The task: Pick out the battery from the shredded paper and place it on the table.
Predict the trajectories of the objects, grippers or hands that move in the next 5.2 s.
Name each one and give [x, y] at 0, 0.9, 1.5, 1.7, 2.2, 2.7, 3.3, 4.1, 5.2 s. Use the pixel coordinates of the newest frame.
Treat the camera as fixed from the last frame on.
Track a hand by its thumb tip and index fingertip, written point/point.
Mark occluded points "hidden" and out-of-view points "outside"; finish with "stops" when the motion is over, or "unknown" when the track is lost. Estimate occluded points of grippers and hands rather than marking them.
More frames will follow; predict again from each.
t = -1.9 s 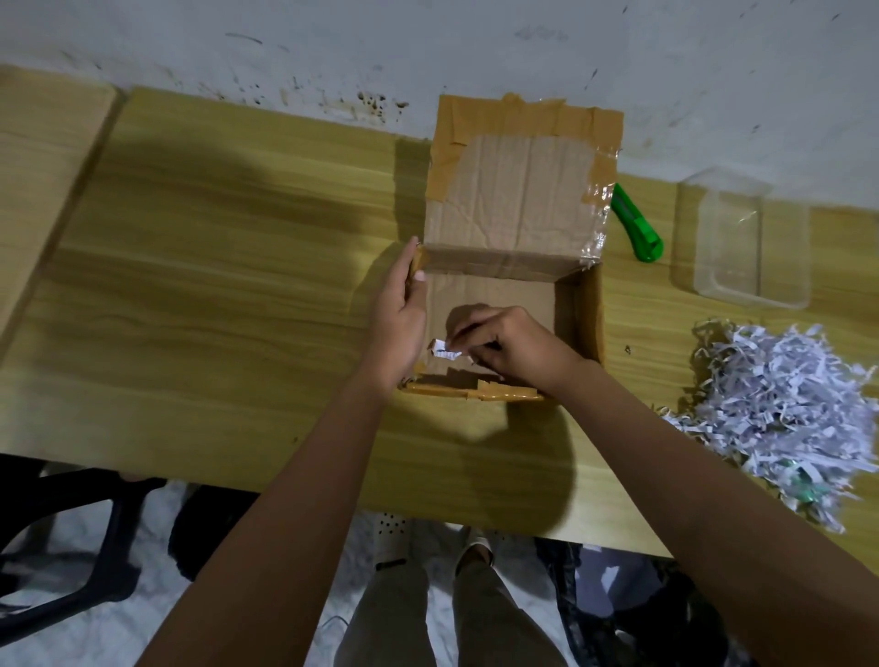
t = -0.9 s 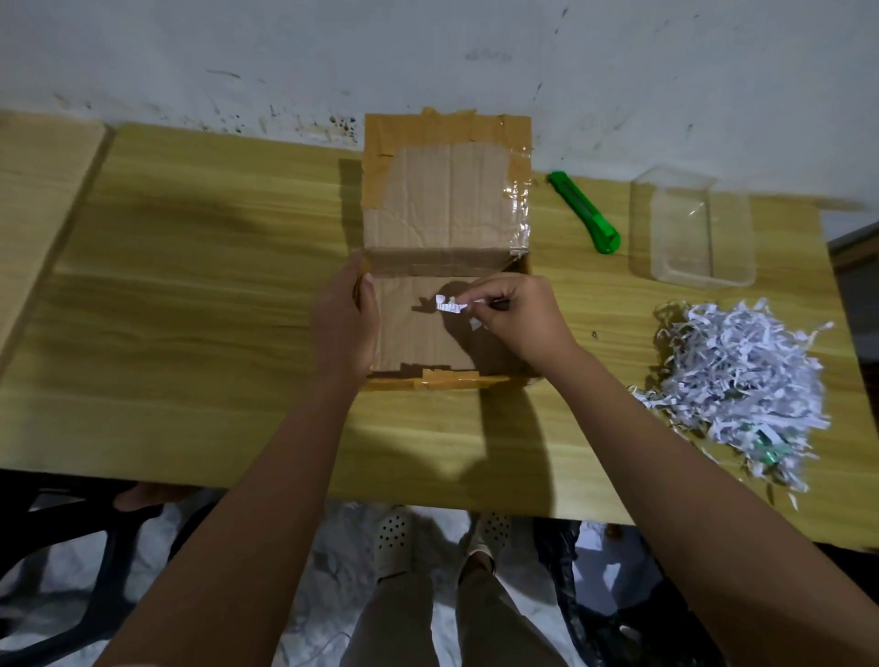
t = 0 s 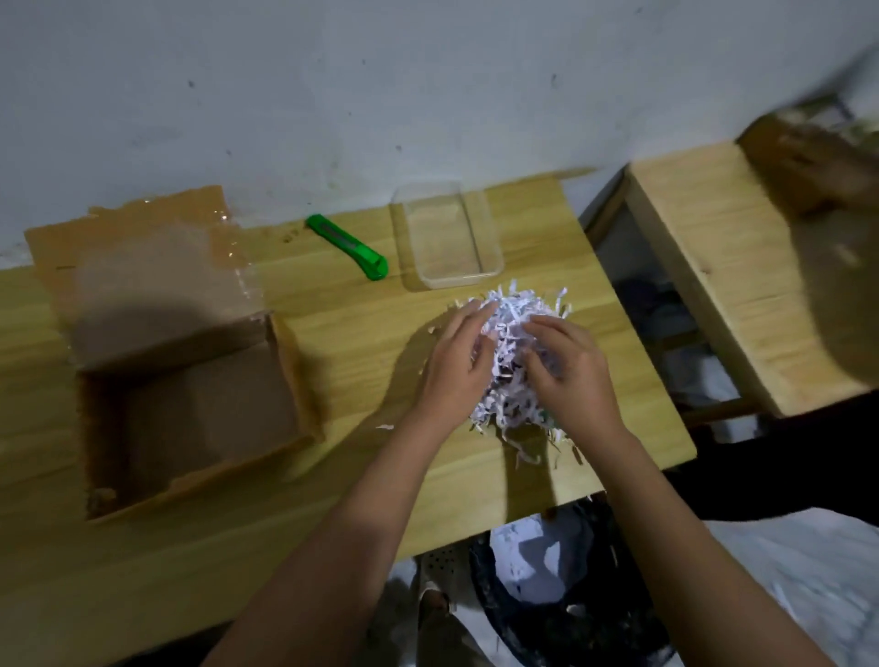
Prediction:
pile of shredded white paper: [512, 360] [498, 361] [493, 367] [490, 368] [486, 362] stops
mint green batteries with card backing: hidden [507, 334] [507, 334] [503, 337] [510, 330] [534, 311] [540, 319] [545, 233] [523, 230]
left hand: [491, 330]/[493, 303] [480, 334]/[471, 304] [477, 396]/[472, 338] [469, 397]/[468, 348] [475, 386]/[454, 320] [480, 367]/[453, 312] [477, 370]/[453, 315] stops
right hand: [524, 348]/[520, 325] [577, 333]/[570, 313] [566, 362]/[560, 348] [533, 332]/[521, 316] [533, 349]/[530, 309] [553, 329]/[560, 306] [557, 323]/[566, 306] [566, 245]/[571, 244] [532, 253]/[534, 246]

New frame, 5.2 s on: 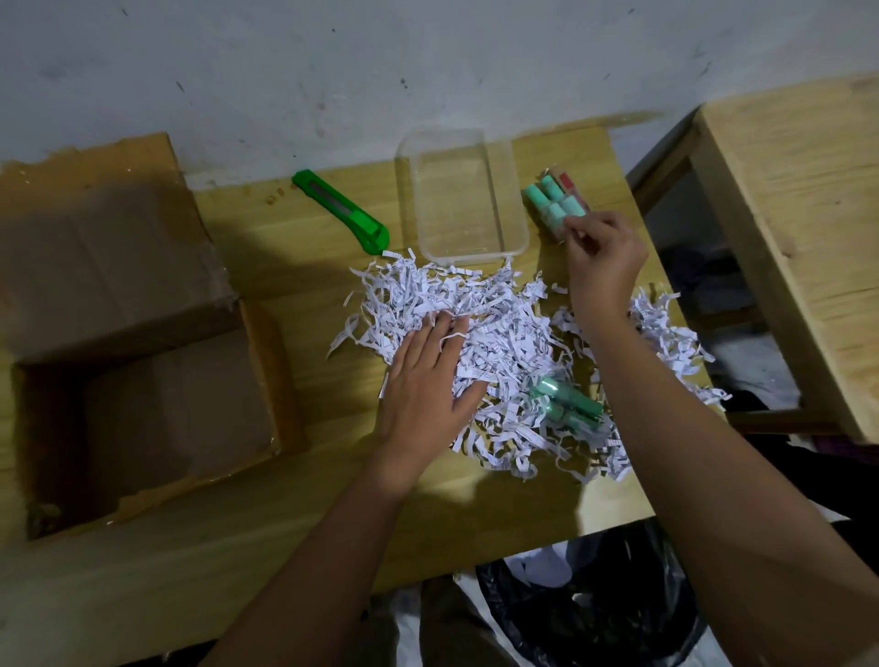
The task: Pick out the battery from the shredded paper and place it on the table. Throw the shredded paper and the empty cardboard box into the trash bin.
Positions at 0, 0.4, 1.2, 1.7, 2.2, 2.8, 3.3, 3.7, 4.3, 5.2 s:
pile of shredded white paper: [497, 358] [497, 358] [497, 358] [497, 358] [497, 358] [497, 358] [508, 370] [508, 384] [514, 392] [527, 394]
wrapped pair of mint green batteries: [566, 404] [566, 404] [561, 393] [597, 368] [632, 284] [558, 233] [543, 238] stops
left hand: [484, 375]/[464, 313] [484, 372]/[466, 310] [457, 392]/[456, 334] [458, 393]/[455, 334] [459, 395]/[456, 333] [463, 395]/[451, 328] [399, 309]/[371, 294] [443, 315]/[445, 340] [433, 331]/[429, 341] [534, 349]/[544, 314]
right hand: [566, 231]/[569, 221] [589, 257]/[585, 250] [540, 412]/[553, 369] [577, 379]/[599, 339] [606, 283]/[651, 272] [541, 238]/[570, 230] [687, 307]/[697, 285] [607, 312]/[597, 300] [600, 351]/[631, 301] [511, 418]/[573, 332]

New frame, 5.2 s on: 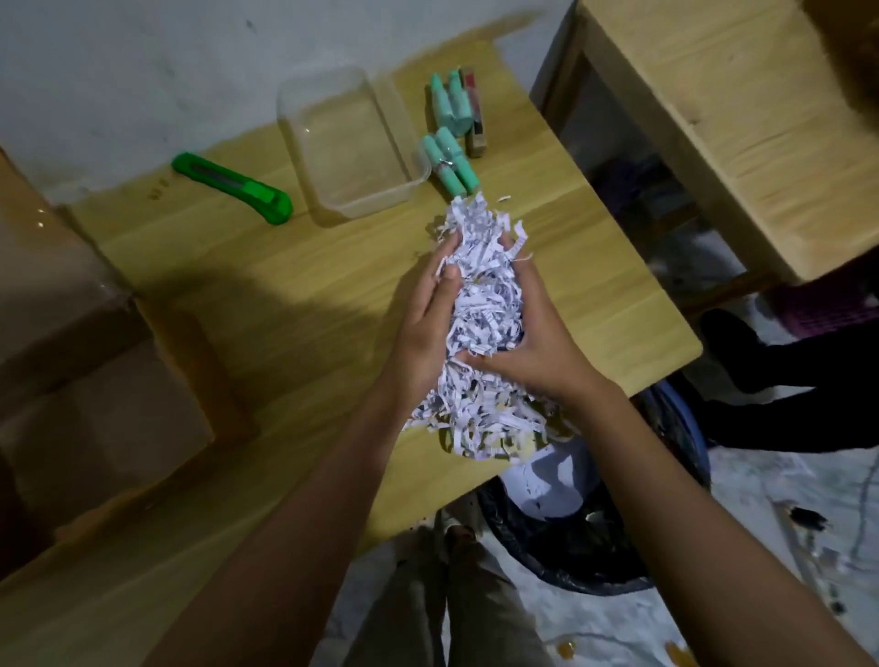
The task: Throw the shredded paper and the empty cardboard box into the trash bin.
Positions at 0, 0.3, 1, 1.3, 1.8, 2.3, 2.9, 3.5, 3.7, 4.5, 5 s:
pile of shredded white paper: [481, 330] [550, 346] [604, 457] [569, 462] [540, 472] stops
few loose white paper scraps: hidden [459, 227] [459, 227] [459, 227] [459, 227] [459, 227] [453, 250] hidden hidden [627, 450] [639, 474]
left hand: [455, 269]/[459, 232] [548, 291]/[569, 256] [660, 448]/[661, 431] [618, 452]/[615, 436] [687, 448]/[679, 420] [378, 339]/[366, 315] [355, 341]/[330, 307] [356, 339]/[328, 304] [357, 342]/[330, 309] [471, 412]/[439, 368] [471, 407]/[439, 366]
right hand: [449, 343]/[491, 242] [532, 376]/[582, 290] [651, 499]/[691, 452] [636, 495]/[659, 454] [704, 486]/[720, 448] [495, 435]/[523, 365] [424, 262]/[454, 208] [431, 255]/[427, 231] [469, 300]/[460, 283] [646, 484]/[634, 467] [672, 489]/[659, 472]

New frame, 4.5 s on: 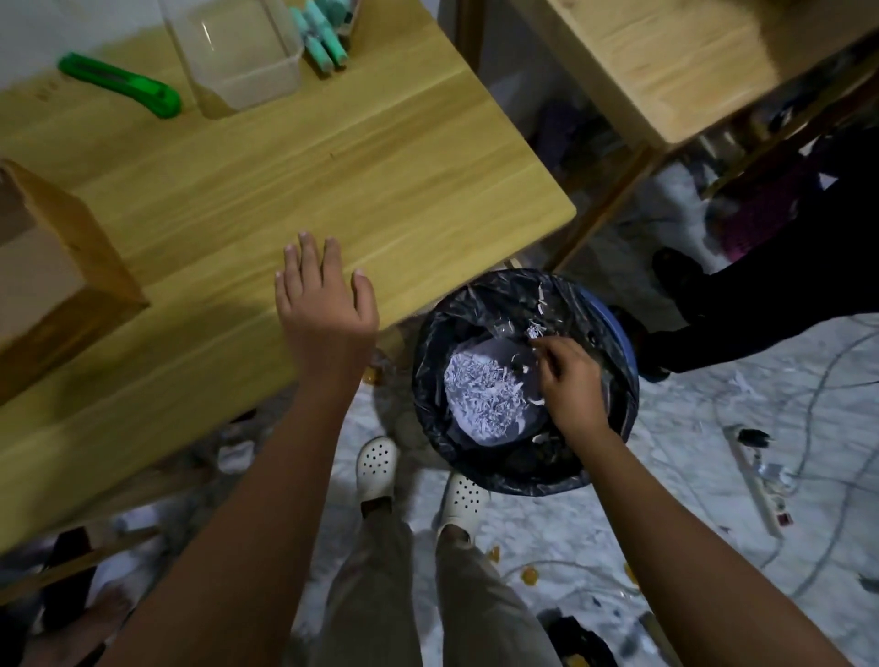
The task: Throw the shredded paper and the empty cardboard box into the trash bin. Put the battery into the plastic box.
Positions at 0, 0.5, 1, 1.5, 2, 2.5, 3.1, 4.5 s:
open cardboard box: [41, 282] [41, 282] [41, 282] [41, 282] [95, 173] [626, 237] [551, 359] hidden
mint green batteries with card backing: [336, 11] [336, 11] [336, 11] [336, 11] [336, 11] [336, 11] hidden outside
few loose white paper scraps: [536, 334] [545, 354] hidden hidden hidden hidden hidden hidden
clear plastic box: [236, 48] [236, 48] [236, 48] [236, 48] [236, 48] [236, 48] hidden [231, 24]
left hand: [354, 274]/[325, 238] [354, 269]/[326, 236] [258, 264]/[229, 232] outside outside [527, 273]/[516, 222] [499, 362]/[495, 338] [177, 20]/[150, 2]
right hand: [545, 354]/[536, 342] [566, 354]/[556, 342] [502, 259]/[496, 249] [24, 208]/[53, 183] [172, 200]/[185, 161] [740, 341]/[748, 309] [614, 421]/[614, 403] outside

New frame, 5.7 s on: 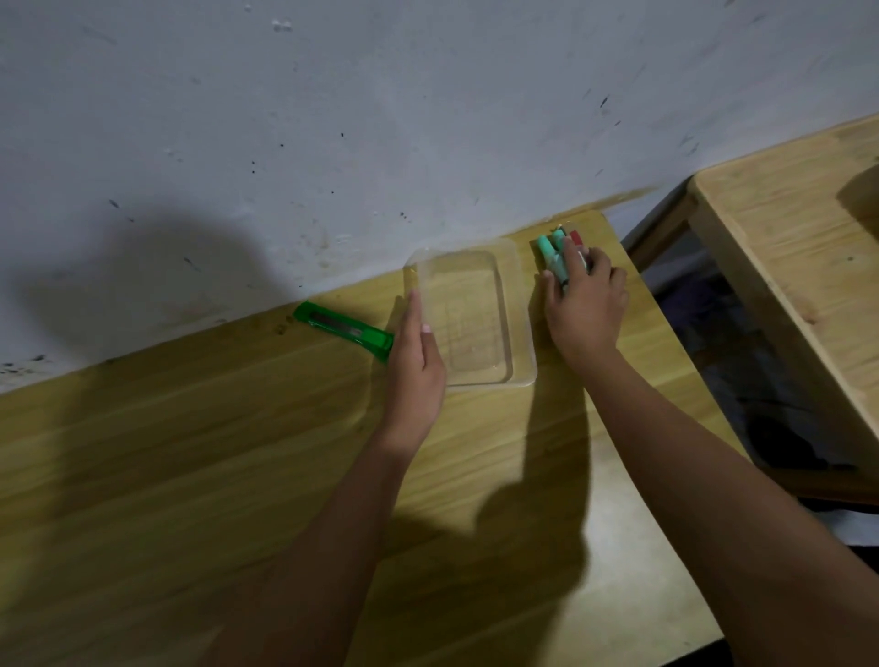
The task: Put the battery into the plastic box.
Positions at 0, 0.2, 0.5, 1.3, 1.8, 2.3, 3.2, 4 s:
mint green batteries with card backing: [562, 256] [556, 262] [551, 271] [465, 285] [459, 306] [458, 334] stops
wrapped pair of mint green batteries: hidden hidden hidden hidden hidden [488, 339] [490, 304] [495, 298]
left hand: [428, 325]/[414, 287] [430, 324]/[415, 287] [440, 329]/[423, 292] [443, 337]/[427, 302] [443, 338]/[426, 303] stops
right hand: [552, 271]/[571, 239] [549, 277]/[562, 243] [545, 290]/[556, 254] [463, 295]/[476, 252] [452, 320]/[466, 272] [475, 353]/[495, 329] [489, 306]/[495, 291] [506, 313]/[501, 287]

